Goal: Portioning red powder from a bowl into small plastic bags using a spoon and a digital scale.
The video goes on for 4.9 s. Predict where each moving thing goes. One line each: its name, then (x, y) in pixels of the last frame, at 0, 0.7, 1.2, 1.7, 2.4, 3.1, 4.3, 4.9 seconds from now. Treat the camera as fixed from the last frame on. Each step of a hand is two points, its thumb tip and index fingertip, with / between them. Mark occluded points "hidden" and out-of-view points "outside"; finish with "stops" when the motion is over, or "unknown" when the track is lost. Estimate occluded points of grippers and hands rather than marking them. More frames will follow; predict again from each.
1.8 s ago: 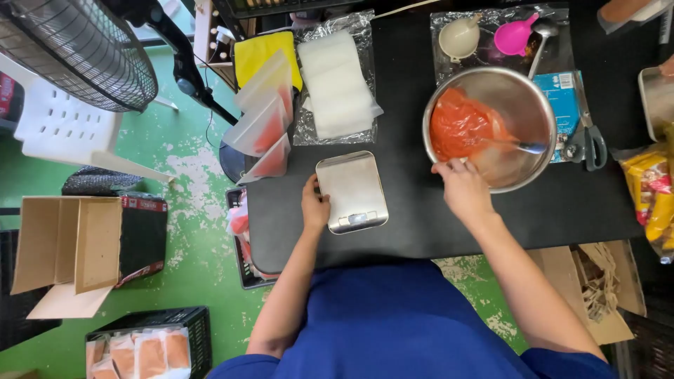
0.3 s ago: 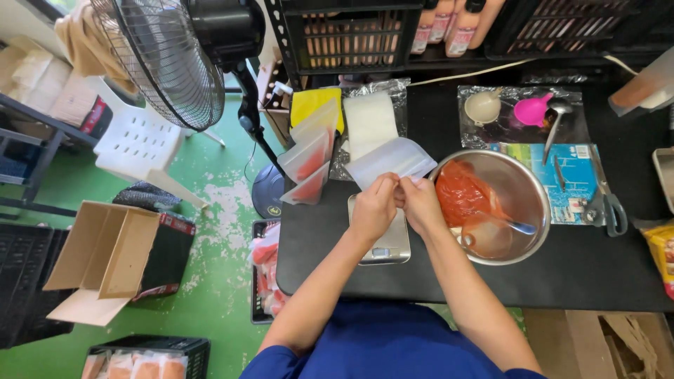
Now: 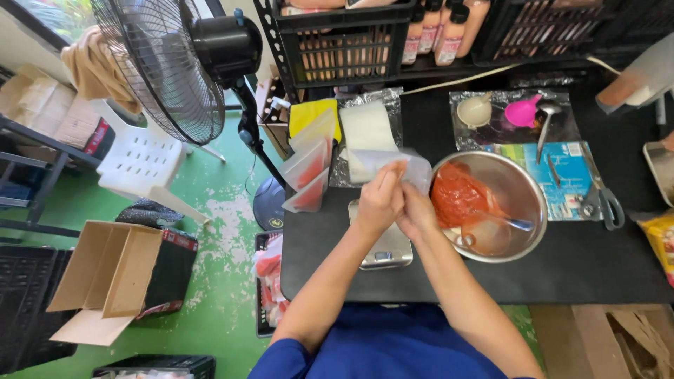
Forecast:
translucent plastic pouch: (392, 168) (421, 164) (450, 175) (451, 177) (441, 177) (379, 219) (391, 225) (384, 223)
long metal spoon: (505, 221) (505, 221) (505, 221) (505, 221) (505, 221) (505, 221) (502, 193) (493, 205)
clear plastic funnel: (484, 235) (484, 235) (484, 235) (484, 235) (484, 235) (486, 226) (401, 196) (395, 187)
left hand: (400, 173)/(404, 176) (404, 149)/(389, 128) (397, 163)/(406, 166) (406, 178)/(413, 162) (386, 162)/(384, 169) (403, 218)/(412, 201) (413, 230)/(376, 184) (405, 229)/(369, 184)
right hand: (398, 181)/(395, 186) (443, 187)/(449, 166) (483, 198)/(490, 165) (484, 196)/(489, 164) (474, 203)/(478, 172) (455, 239)/(465, 234) (509, 204)/(502, 197) (527, 205)/(518, 202)

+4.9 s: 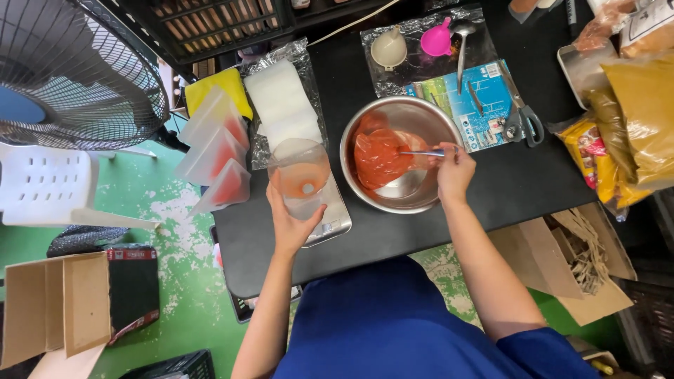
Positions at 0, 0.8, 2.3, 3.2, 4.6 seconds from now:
translucent plastic pouch: (302, 206) (318, 204) (308, 210) (317, 205) (322, 213)
long metal spoon: (419, 153) (445, 152) (419, 149) (427, 154) (362, 192)
clear plastic funnel: (299, 168) (345, 170) (312, 170) (336, 171) (336, 174)
left hand: (327, 207)/(275, 169) (340, 213)/(316, 166) (326, 202)/(284, 172) (333, 211)/(308, 169) (344, 201)/(304, 168)
right hand: (450, 147)/(441, 145) (506, 150)/(495, 148) (444, 142)/(437, 143) (482, 150)/(471, 149) (393, 236)/(386, 226)

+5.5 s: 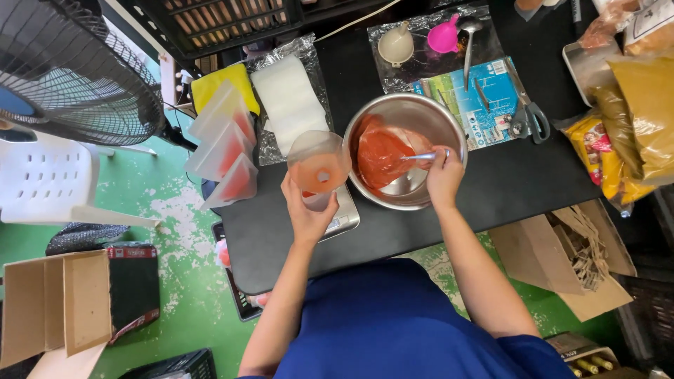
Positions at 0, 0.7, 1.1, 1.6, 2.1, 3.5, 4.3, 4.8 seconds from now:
translucent plastic pouch: (316, 200) (323, 197) (335, 199) (335, 203) (317, 196) (305, 207) stops
long metal spoon: (415, 157) (447, 156) (462, 150) (397, 182) (414, 165) (441, 158) (428, 160) (337, 204)
clear plastic funnel: (318, 162) (346, 161) (369, 164) (346, 167) (326, 156) (300, 175) (305, 177) (307, 176)
left hand: (335, 193)/(296, 162) (339, 203)/(317, 162) (353, 206)/(341, 163) (354, 198)/(323, 160) (332, 187)/(301, 160) (328, 203)/(256, 150) (326, 206)/(275, 154) (330, 205)/(274, 150)
right hand: (438, 149)/(432, 149) (503, 156)/(493, 154) (529, 151)/(517, 148) (433, 216)/(421, 206) (484, 208)/(466, 190) (491, 165)/(482, 160) (502, 156)/(490, 159) (373, 236)/(359, 232)

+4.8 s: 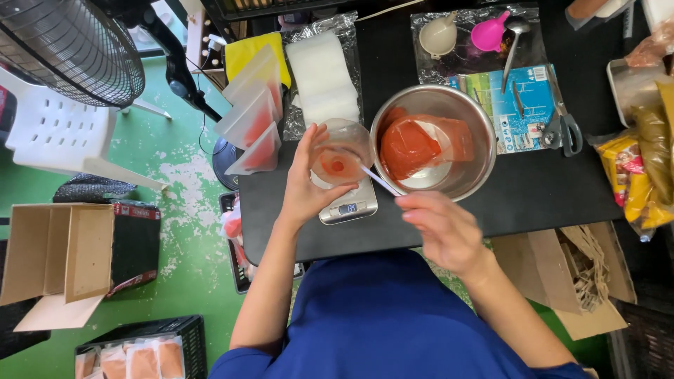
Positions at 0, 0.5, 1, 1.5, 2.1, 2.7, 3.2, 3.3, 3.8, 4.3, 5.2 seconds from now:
translucent plastic pouch: (332, 184) (331, 183) (333, 183) (334, 182) (334, 186) (331, 187) (334, 184) (333, 184) (334, 186) (335, 187) (343, 168)
long metal spoon: (379, 181) (461, 142) (459, 151) (484, 162) (494, 146) (398, 160) (416, 154) (428, 155) (518, 155) (479, 159) (485, 152)
clear plastic funnel: (341, 153) (341, 151) (342, 151) (340, 148) (338, 151) (338, 151) (336, 153) (337, 153) (336, 151) (335, 150) (423, 166)
left hand: (359, 186)/(313, 121) (357, 185)/(314, 122) (357, 186)/(312, 122) (357, 184)/(308, 120) (351, 186)/(307, 123) (353, 189)/(310, 124) (354, 185)/(310, 119) (353, 185)/(313, 122) (351, 188)/(310, 125) (351, 187)/(301, 125) (385, 183)/(366, 161)
right hand: (414, 218)/(398, 213) (503, 134)/(488, 140) (509, 156)/(501, 150) (543, 180)/(534, 173) (578, 159)/(567, 160) (471, 158)/(451, 163) (506, 157)/(488, 160) (516, 159)/(504, 162) (597, 179)/(591, 182) (528, 172)/(518, 171) (533, 172)/(526, 169)

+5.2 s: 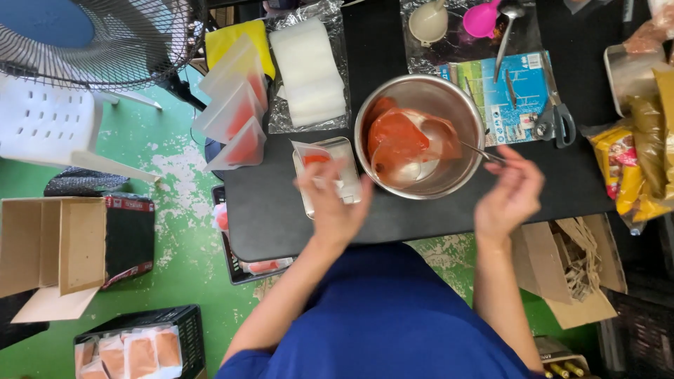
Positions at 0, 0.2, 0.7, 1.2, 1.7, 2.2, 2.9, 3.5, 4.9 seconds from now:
translucent plastic pouch: (321, 165) (319, 164) (341, 166) (341, 174) (351, 170) (317, 165) (320, 163) (321, 162) (232, 169)
long metal spoon: (469, 147) (511, 155) (394, 182) (359, 169) (394, 176) (481, 170) (443, 150) (457, 157) (457, 157)
left hand: (366, 180)/(344, 158) (307, 157)/(288, 150) (333, 163)/(342, 159) (336, 164)/(345, 158) (348, 162)/(353, 160) (311, 150)/(312, 137) (311, 154)/(304, 140) (326, 182)/(319, 162) (208, 192)/(183, 184)
right hand: (517, 169)/(510, 165) (591, 174)/(582, 171) (429, 179)/(428, 160) (349, 167)/(353, 155) (440, 174)/(432, 163) (554, 189)/(549, 177) (481, 171)/(472, 162) (305, 190)/(309, 184) (376, 182)/(369, 176)

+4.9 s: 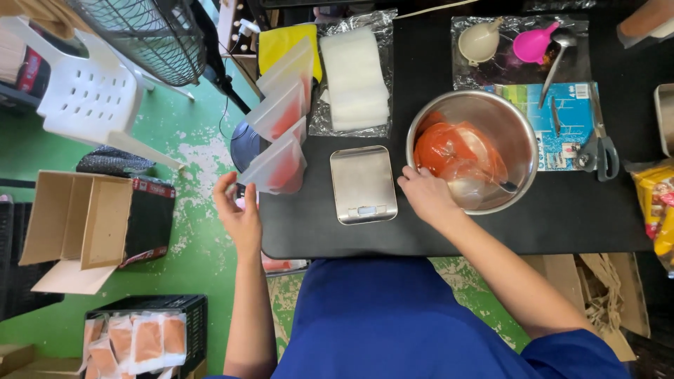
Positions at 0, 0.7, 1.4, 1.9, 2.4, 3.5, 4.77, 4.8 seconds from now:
translucent plastic pouch: hidden (356, 110) (358, 109) (391, 103) (383, 122) (406, 121) (438, 149) (438, 149)
left hand: (253, 184)/(232, 175) (353, 103)/(350, 97) (358, 113)/(357, 111) (392, 139)/(396, 137) (388, 164)/(387, 165) (390, 131)/(386, 129) (382, 129)/(382, 122) (382, 128)/(381, 121)
right hand: (412, 194)/(405, 187) (423, 214)/(421, 210) (407, 176)/(401, 171) (404, 135)/(398, 129) (383, 155)/(377, 158) (397, 147)/(401, 149) (471, 175)/(477, 134) (469, 175)/(476, 134)

